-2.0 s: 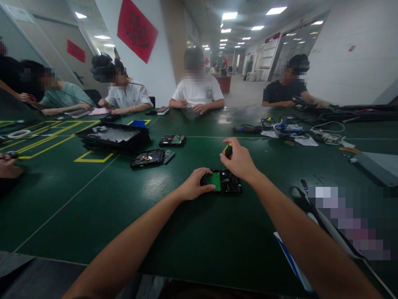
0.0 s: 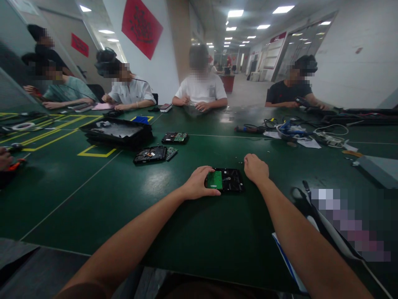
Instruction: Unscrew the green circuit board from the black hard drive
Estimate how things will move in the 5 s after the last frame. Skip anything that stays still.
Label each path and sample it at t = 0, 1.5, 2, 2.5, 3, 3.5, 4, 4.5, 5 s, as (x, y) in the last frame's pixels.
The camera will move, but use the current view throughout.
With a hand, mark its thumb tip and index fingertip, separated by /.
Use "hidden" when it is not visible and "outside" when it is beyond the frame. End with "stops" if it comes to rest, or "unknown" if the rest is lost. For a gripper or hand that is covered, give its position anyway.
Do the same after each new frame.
left hand: (219, 195)/(217, 170) (216, 189)/(211, 163) (216, 189)/(212, 163) stops
right hand: (246, 159)/(245, 160) (239, 161)/(239, 162) (238, 158)/(238, 159) (237, 156)/(237, 156) (238, 159)/(238, 160) (237, 159)/(237, 159) (241, 157)/(241, 158) (246, 161)/(245, 160) (246, 159)/(246, 159)

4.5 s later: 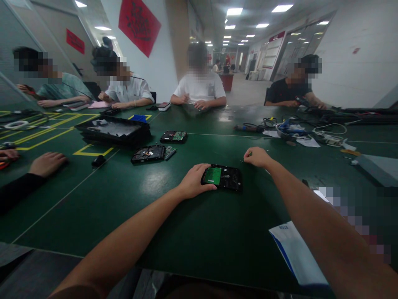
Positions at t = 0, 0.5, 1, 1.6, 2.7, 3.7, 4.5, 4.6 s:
black hard drive with green circuit board: (223, 178) (223, 178) (223, 178) (222, 177) (225, 187) (236, 188) stops
yellow and black screwdriver: (266, 169) (265, 170) (265, 173) hidden (259, 185) (261, 188) hidden hidden
left hand: (216, 188)/(213, 165) (216, 188)/(213, 165) (216, 188)/(212, 164) (212, 181)/(208, 163) (221, 180)/(219, 169) (234, 181)/(233, 165) stops
right hand: (246, 159)/(246, 159) (246, 158)/(246, 158) (248, 159)/(246, 158) (240, 170)/(237, 172) (239, 167)/(240, 169) (243, 169)/(243, 168) (238, 172)/(237, 172) (238, 172)/(237, 173)

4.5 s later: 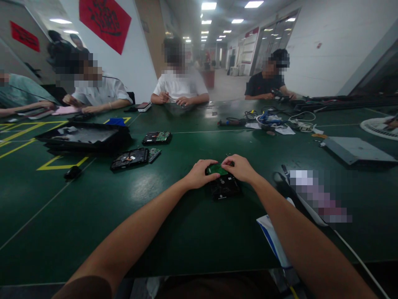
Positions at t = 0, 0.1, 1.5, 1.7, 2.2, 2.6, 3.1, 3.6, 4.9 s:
yellow and black screwdriver: hidden hidden (249, 184) (249, 184) (250, 185) (248, 170) (246, 150) (236, 150) (233, 150)
left hand: (219, 175)/(219, 161) (219, 176)/(219, 162) (218, 174)/(220, 162) (218, 174)/(221, 165) (218, 174)/(221, 167) (218, 174)/(221, 168) stops
right hand: (223, 165)/(223, 166) (224, 166)/(223, 166) (223, 167)/(223, 167) (223, 166)/(223, 167) (223, 166)/(223, 167) (223, 167)/(224, 168) (242, 148)/(243, 136) (235, 151)/(236, 138) (232, 151)/(238, 137)

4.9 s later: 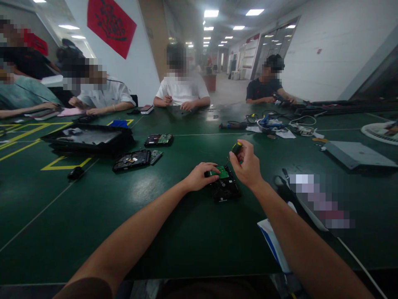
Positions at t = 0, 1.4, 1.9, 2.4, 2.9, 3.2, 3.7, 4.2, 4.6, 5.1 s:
right hand: (232, 155)/(238, 141) (229, 157)/(230, 142) (230, 157)/(231, 141) stops

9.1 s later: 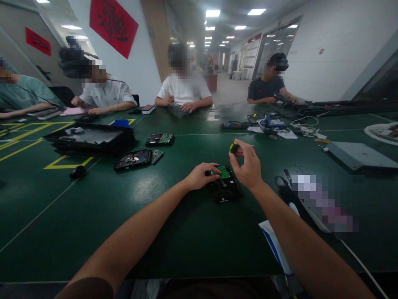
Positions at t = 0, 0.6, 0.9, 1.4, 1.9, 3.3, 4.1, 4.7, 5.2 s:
yellow and black screwdriver: (232, 154) (232, 154) (233, 154) (231, 153) (231, 154) (246, 170) (247, 173) stops
right hand: (233, 155)/(235, 139) (232, 155)/(235, 139) (232, 155)/(235, 139) (232, 155)/(235, 139) (229, 157)/(233, 140) (243, 154)/(239, 150) (240, 156)/(232, 152) (228, 157)/(227, 157) (238, 155)/(234, 154)

